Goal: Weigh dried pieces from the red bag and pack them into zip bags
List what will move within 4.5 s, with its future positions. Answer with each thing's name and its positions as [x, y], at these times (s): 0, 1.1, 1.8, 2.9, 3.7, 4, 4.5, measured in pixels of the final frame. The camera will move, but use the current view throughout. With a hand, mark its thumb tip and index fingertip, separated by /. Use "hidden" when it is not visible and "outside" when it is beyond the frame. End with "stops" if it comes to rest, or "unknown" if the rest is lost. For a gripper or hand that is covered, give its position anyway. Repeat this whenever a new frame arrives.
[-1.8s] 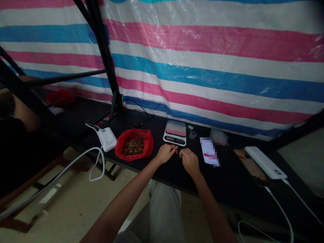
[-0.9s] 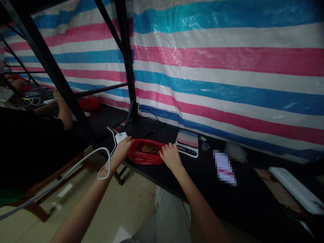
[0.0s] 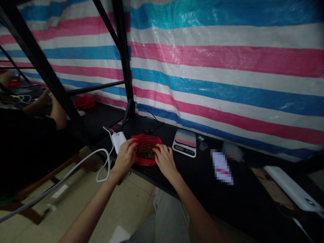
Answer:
red plastic bag of dried pieces: [145, 151] [155, 150] stops
small green and black packet: [201, 138] [201, 138] [201, 138] [188, 149] [186, 157] [188, 159] [188, 160]
left hand: [134, 148]/[139, 141] [143, 148]/[144, 145] [186, 159]/[195, 158] [186, 150]/[188, 146] [187, 151]/[188, 153] [189, 156]/[192, 154] [188, 158]/[190, 154]
right hand: [156, 155]/[153, 149] [184, 148]/[186, 144] [202, 149]/[206, 144] [190, 150]/[188, 146] [188, 158]/[189, 153] stops

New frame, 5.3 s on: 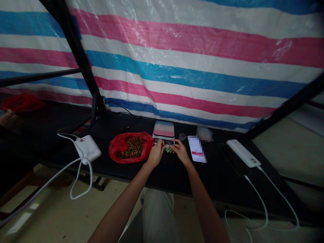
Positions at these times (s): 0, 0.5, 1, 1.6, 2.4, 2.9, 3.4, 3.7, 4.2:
small green and black packet: [168, 148] [167, 147] [167, 150] [168, 150] [167, 153] [165, 151] [166, 155] [166, 157] [166, 152]
left hand: [165, 146]/[165, 145] [168, 150]/[169, 148] [165, 148]/[166, 147] [167, 146]/[166, 145] [168, 153]/[163, 150] [164, 140]/[164, 145] [169, 145]/[172, 149] [171, 146]/[174, 149] [168, 153]/[165, 146]
right hand: [170, 146]/[171, 141] [169, 148]/[169, 142] [170, 149]/[169, 144] [172, 149]/[169, 144] [170, 147]/[170, 150] [169, 152]/[168, 145] [167, 159]/[164, 156] [167, 160]/[163, 156] [186, 149]/[185, 149]

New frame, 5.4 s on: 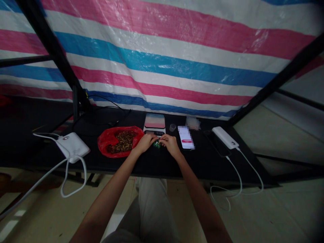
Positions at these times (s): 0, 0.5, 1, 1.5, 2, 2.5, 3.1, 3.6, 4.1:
left hand: [159, 138]/[159, 140] [159, 138]/[159, 140] [159, 137]/[158, 141] [152, 133]/[155, 129] [153, 133]/[151, 127] [152, 133]/[150, 129] [158, 147]/[154, 141] [158, 145]/[155, 139] [159, 146]/[159, 140]
right hand: [160, 140]/[159, 140] [160, 139]/[160, 140] [161, 142]/[157, 141] [155, 142]/[154, 137] [156, 143]/[154, 142] [157, 143]/[156, 144] [163, 139]/[162, 139] [159, 145]/[157, 144] [162, 139]/[160, 139]

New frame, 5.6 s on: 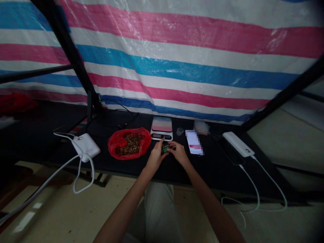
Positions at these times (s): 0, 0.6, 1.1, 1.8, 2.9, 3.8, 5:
small green and black packet: [166, 148] [185, 116] [182, 123] [180, 119] [182, 120] stops
left hand: [167, 153]/[165, 139] [166, 149]/[171, 143] [164, 149]/[170, 147] [148, 145]/[154, 143] [138, 140]/[141, 137] [142, 135]/[145, 134] [170, 137]/[171, 133]
right hand: [168, 149]/[167, 143] [187, 118]/[184, 116] [182, 125]/[181, 120] [184, 126]/[181, 126] [185, 123]/[184, 117] [186, 122]/[184, 114] [168, 125]/[165, 124]

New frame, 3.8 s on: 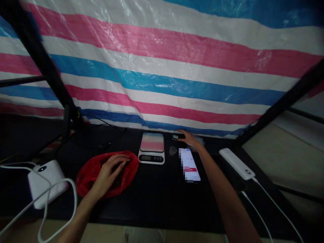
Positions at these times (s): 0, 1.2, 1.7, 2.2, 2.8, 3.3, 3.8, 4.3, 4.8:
clear zip bag: hidden [149, 152] [139, 142] [136, 144] [142, 144] [132, 145] [132, 143] [134, 144] [133, 147]
left hand: [125, 165]/[129, 162] [161, 165]/[162, 158] [147, 153]/[146, 151] [144, 151]/[145, 150] [148, 153]/[149, 153] [141, 148]/[141, 149] [140, 148]/[141, 149] [142, 149]/[143, 150] [142, 150]/[143, 150]
right hand: [179, 139]/[177, 131] [158, 150]/[154, 148] [148, 152]/[142, 148] [174, 140]/[174, 135] [173, 140]/[173, 134] [174, 141]/[172, 134] [175, 141]/[173, 134] [175, 141]/[175, 135] [177, 143]/[176, 134]

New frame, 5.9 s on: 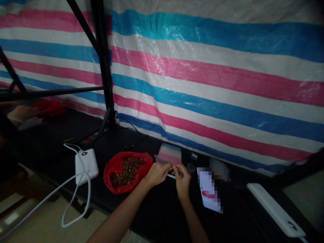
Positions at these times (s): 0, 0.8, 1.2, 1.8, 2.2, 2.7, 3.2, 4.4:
clear zip bag: [164, 161] [170, 163] [168, 160] [168, 159] [170, 160] [167, 165] [171, 167] [173, 166]
left hand: [170, 169]/[172, 169] [171, 171]/[169, 173] [171, 169]/[171, 170] [171, 170]/[173, 165] [169, 172]/[174, 168] [172, 182]/[181, 173] [175, 178]/[177, 163] [175, 173]/[174, 160]

